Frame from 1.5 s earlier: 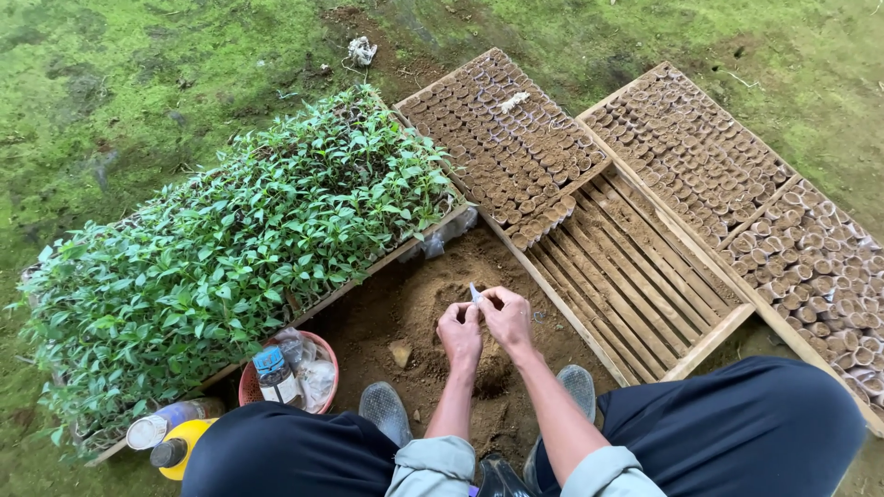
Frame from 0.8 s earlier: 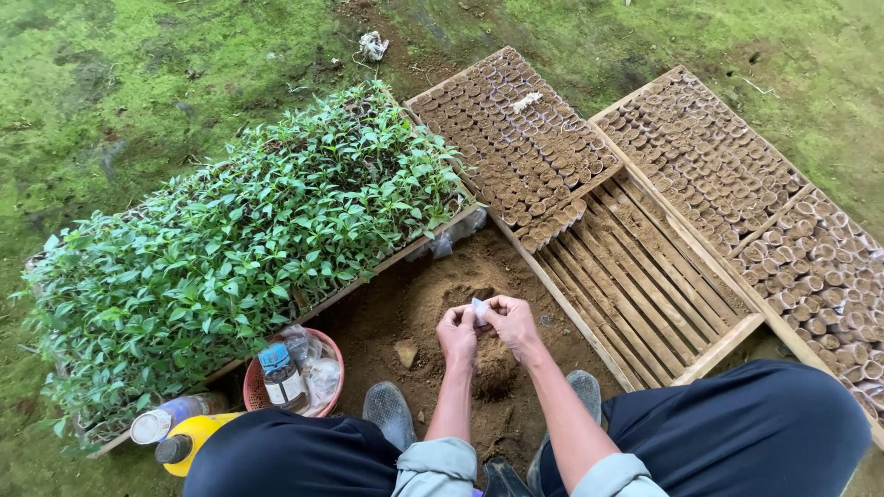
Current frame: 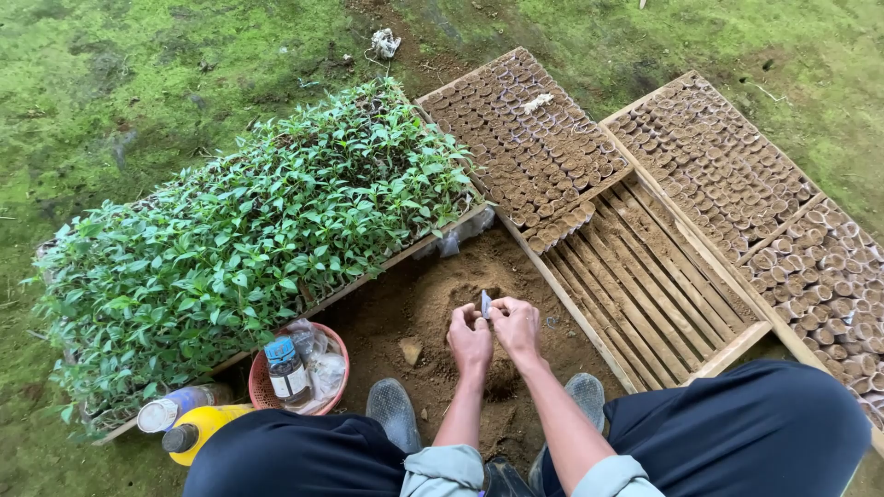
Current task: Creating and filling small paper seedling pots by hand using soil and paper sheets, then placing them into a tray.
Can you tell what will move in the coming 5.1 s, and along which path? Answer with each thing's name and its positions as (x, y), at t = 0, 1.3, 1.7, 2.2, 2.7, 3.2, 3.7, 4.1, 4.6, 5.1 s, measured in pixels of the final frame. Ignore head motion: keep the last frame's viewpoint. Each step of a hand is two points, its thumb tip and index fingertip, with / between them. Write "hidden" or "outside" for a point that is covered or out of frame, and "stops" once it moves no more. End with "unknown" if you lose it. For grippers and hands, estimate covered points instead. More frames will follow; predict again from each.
small paper seedling pot: (485, 304) (455, 316) (450, 316) (457, 310) (457, 313) (465, 316) (467, 319) (463, 323) (463, 317) (459, 315)
left hand: (480, 319)/(475, 309) (450, 323)/(453, 322) (446, 321)/(449, 321) (456, 319)/(457, 318) (460, 317)/(463, 316) (463, 318)/(465, 318) (458, 316)/(463, 319) (450, 312)/(459, 310) (450, 305)/(454, 297) (449, 305)/(452, 300)
right hand: (490, 313)/(487, 309) (474, 346)/(476, 334) (470, 336)/(467, 332) (467, 310)/(462, 304) (464, 310)/(461, 304) (480, 314)/(465, 307) (476, 320)/(470, 317) (473, 325)/(469, 323) (476, 327)/(463, 322) (464, 329)/(460, 324)

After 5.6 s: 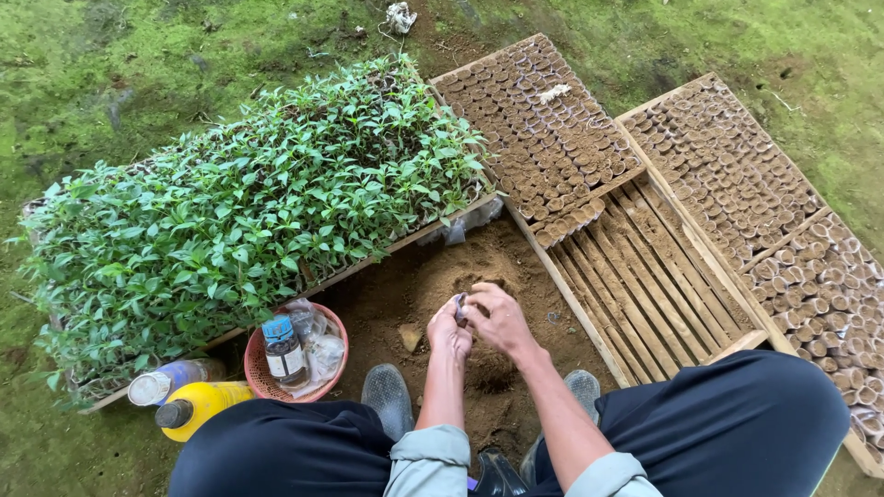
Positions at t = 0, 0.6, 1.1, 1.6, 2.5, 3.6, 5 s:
right hand: (465, 309)/(465, 305) (475, 352)/(476, 325) (493, 305)/(491, 299) (483, 297)/(479, 289) (487, 301)/(477, 288) (476, 330)/(476, 320) (484, 297)/(479, 289)

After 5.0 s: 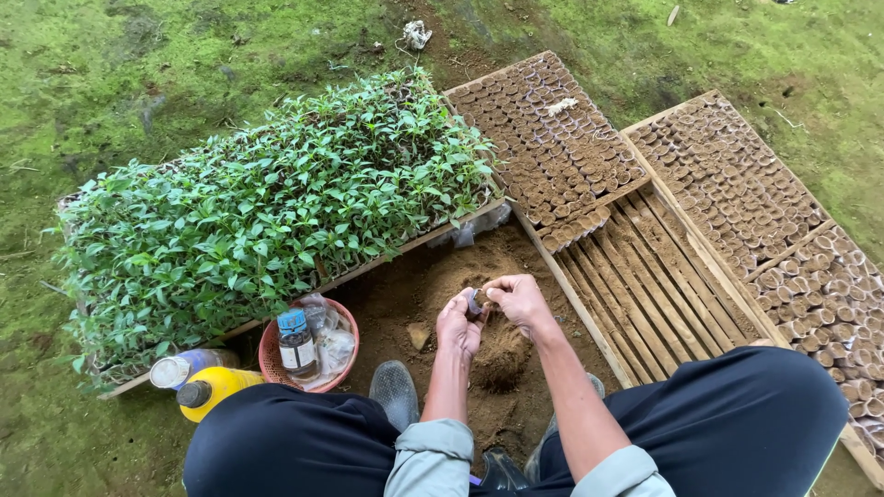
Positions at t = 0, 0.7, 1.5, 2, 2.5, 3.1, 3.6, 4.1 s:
right hand: (489, 293)/(484, 286) (491, 299)/(482, 289) (487, 291)/(485, 284) (477, 340)/(473, 317) (485, 306)/(485, 299) (482, 289)/(474, 281) (484, 295)/(471, 286) (470, 311)/(468, 303)

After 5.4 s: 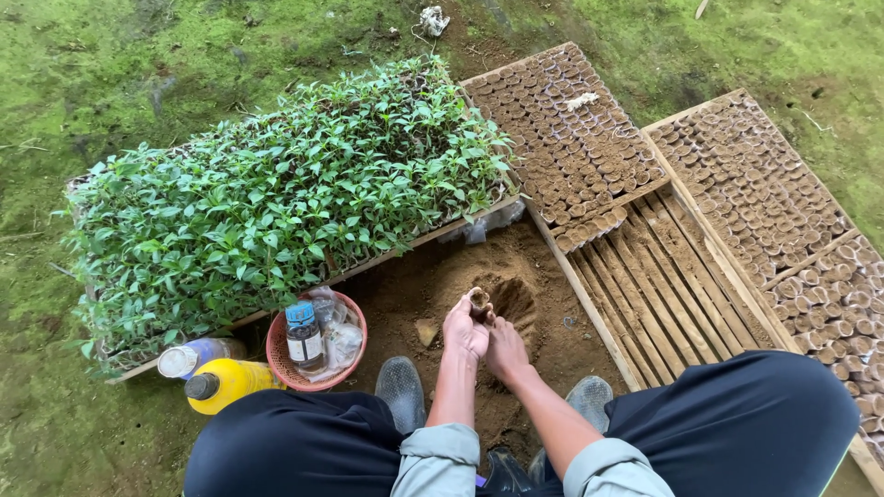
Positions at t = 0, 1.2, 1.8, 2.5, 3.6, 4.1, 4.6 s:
right hand: (492, 344)/(487, 325) (502, 297)/(494, 287) (499, 290)/(499, 282) (482, 293)/(486, 293) (496, 313)/(498, 304) (493, 292)/(487, 284) (497, 290)/(490, 280)

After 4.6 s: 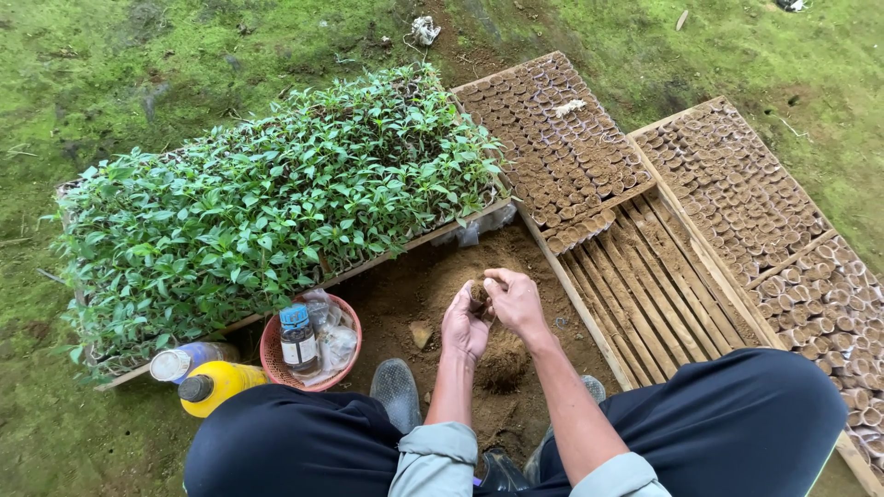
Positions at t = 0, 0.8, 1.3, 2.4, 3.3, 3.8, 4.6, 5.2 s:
small paper seedling pot: (478, 294) (482, 296) (481, 297) (483, 293) (513, 290) (568, 257) (610, 193) (606, 196)
left hand: (465, 289)/(470, 282) (472, 288)/(475, 276) (468, 288)/(470, 279) (452, 283)/(477, 279) (487, 275)/(512, 281) (546, 281)/(535, 282) (580, 284)/(548, 273) (578, 279)/(547, 275)
right hand: (490, 285)/(483, 276) (479, 281)/(489, 279) (482, 286)/(490, 284) (489, 289)/(495, 285) (516, 285)/(519, 280) (571, 257)/(571, 259) (604, 201)/(603, 198) (594, 202)/(595, 199)

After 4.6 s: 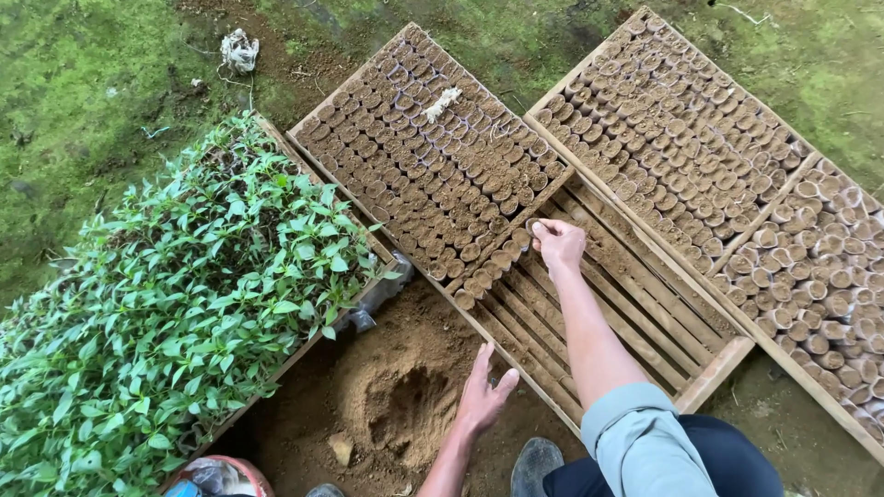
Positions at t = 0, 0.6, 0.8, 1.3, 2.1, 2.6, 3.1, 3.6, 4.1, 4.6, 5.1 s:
flat translucent paper sleeve: hidden hidden hidden hidden hidden hidden hidden (405, 358) (409, 387) (404, 397) (409, 400)
left hand: (518, 371)/(490, 340) (515, 364)/(489, 340) (513, 366)/(490, 341) (509, 370)/(487, 347) (406, 396)/(405, 388) (381, 396)/(396, 402) (388, 401)/(399, 401) (393, 401)/(397, 392) (410, 405)/(389, 372) (397, 389)/(401, 386) (403, 392)/(408, 391)
right hand: (538, 227)/(536, 222) (528, 229)/(529, 222) (527, 230)/(527, 222) (541, 227)/(545, 218) (428, 379)/(424, 374) (406, 359)/(411, 357) (400, 329)/(401, 309) (415, 362)/(413, 352) (421, 388)/(422, 380) (413, 402)/(415, 396) (410, 399)/(414, 389)

